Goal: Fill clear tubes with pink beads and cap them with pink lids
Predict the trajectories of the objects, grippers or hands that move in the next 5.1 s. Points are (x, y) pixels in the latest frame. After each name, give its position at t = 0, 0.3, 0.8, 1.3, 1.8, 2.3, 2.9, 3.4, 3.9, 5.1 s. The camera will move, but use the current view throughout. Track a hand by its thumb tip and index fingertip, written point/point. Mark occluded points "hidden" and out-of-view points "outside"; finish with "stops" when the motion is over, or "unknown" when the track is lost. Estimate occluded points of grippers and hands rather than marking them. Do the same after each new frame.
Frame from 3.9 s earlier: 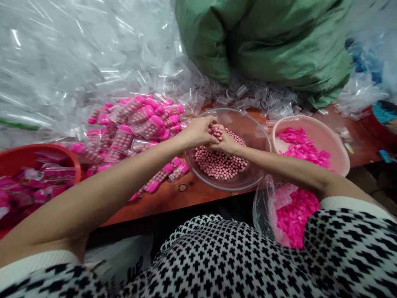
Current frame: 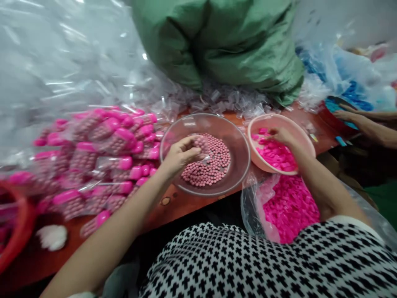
clear plastic tube: (198, 147) (190, 151) (185, 152) (186, 155) (184, 156) (183, 157) (188, 161) (154, 145) (72, 121) (66, 121)
pink lid: hidden (269, 116) (207, 149) (195, 149) (192, 149) (191, 151) (197, 153) (169, 130) (81, 108) (77, 109)
clear plastic tube: hidden hidden hidden hidden hidden hidden hidden (193, 163) (193, 163) (193, 149)
left hand: (205, 150)/(202, 139) (205, 151)/(205, 140) (198, 151)/(202, 143) (198, 153)/(202, 145) (197, 153)/(202, 144) (198, 153)/(202, 148) (199, 155)/(202, 148) (175, 134)/(175, 124) (97, 120)/(77, 103) (199, 143)/(201, 140)
right hand: (263, 136)/(269, 136) (266, 122)/(267, 117) (214, 157)/(205, 150) (200, 151)/(201, 146) (199, 151)/(195, 148) (198, 154)/(196, 150) (200, 144)/(197, 154) (184, 132)/(184, 143) (202, 162)/(200, 155) (195, 154)/(200, 143)

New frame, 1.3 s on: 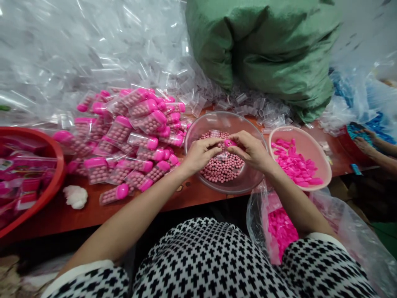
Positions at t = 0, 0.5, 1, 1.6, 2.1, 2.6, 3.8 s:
clear plastic tube: (219, 147) (218, 148) (218, 148) (224, 153) (203, 130) (126, 95) (124, 94)
pink lid: (227, 143) (224, 143) (223, 144) (231, 148) (214, 121) (133, 85) (133, 85)
clear plastic tube: hidden hidden hidden hidden (219, 157) (219, 157) (221, 143)
left hand: (224, 149)/(227, 142) (224, 148)/(228, 141) (225, 149)/(229, 145) (225, 151)/(229, 145) (211, 126)/(213, 117) (141, 99)/(129, 80) (226, 140)/(226, 137)
right hand: (228, 147)/(227, 143) (227, 147)/(223, 143) (226, 150)/(223, 145) (234, 140)/(224, 149) (220, 126)/(212, 137) (219, 159)/(217, 152) (220, 149)/(225, 140)

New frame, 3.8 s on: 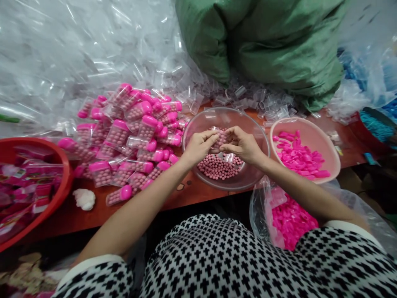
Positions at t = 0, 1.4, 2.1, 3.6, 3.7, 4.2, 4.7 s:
clear plastic tube: (218, 141) (225, 137) (218, 141) (214, 153) (213, 152) (218, 157) (216, 160)
pink lid: hidden hidden (225, 137) (222, 150) (221, 148) (228, 153) (225, 154)
left hand: (224, 137)/(224, 134) (229, 143)/(222, 140) (228, 144)/(227, 142) (220, 153)/(226, 151) (221, 151)/(227, 149) (223, 154)/(228, 149) (222, 154)/(230, 152)

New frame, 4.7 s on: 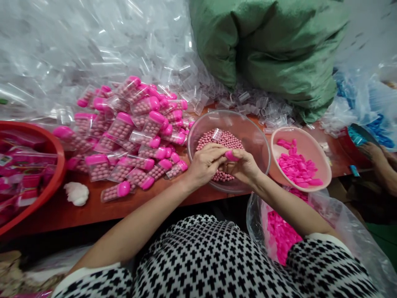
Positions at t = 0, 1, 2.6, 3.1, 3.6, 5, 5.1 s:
clear plastic tube: (223, 161) hidden hidden hidden hidden (103, 122) (103, 122)
pink lid: (231, 156) hidden hidden hidden hidden (110, 111) (110, 111)
clear plastic tube: (217, 135) (216, 134) (230, 148) (228, 147) (231, 147) (219, 142) (219, 141)
pink lid: hidden hidden hidden (281, 143) (285, 133) hidden hidden
right hand: (229, 152)/(224, 154) (211, 137)/(220, 135) (268, 137)/(264, 139) (275, 147)/(276, 142) (277, 134)/(280, 133) (240, 155)/(236, 156) (243, 156)/(240, 158)

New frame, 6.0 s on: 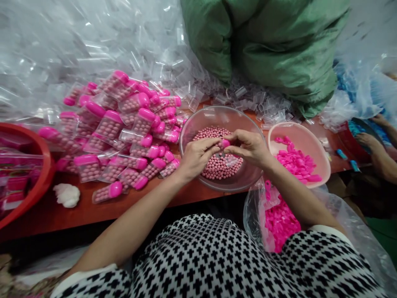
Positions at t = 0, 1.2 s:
right hand: (222, 150)/(225, 145) (220, 138)/(219, 144)

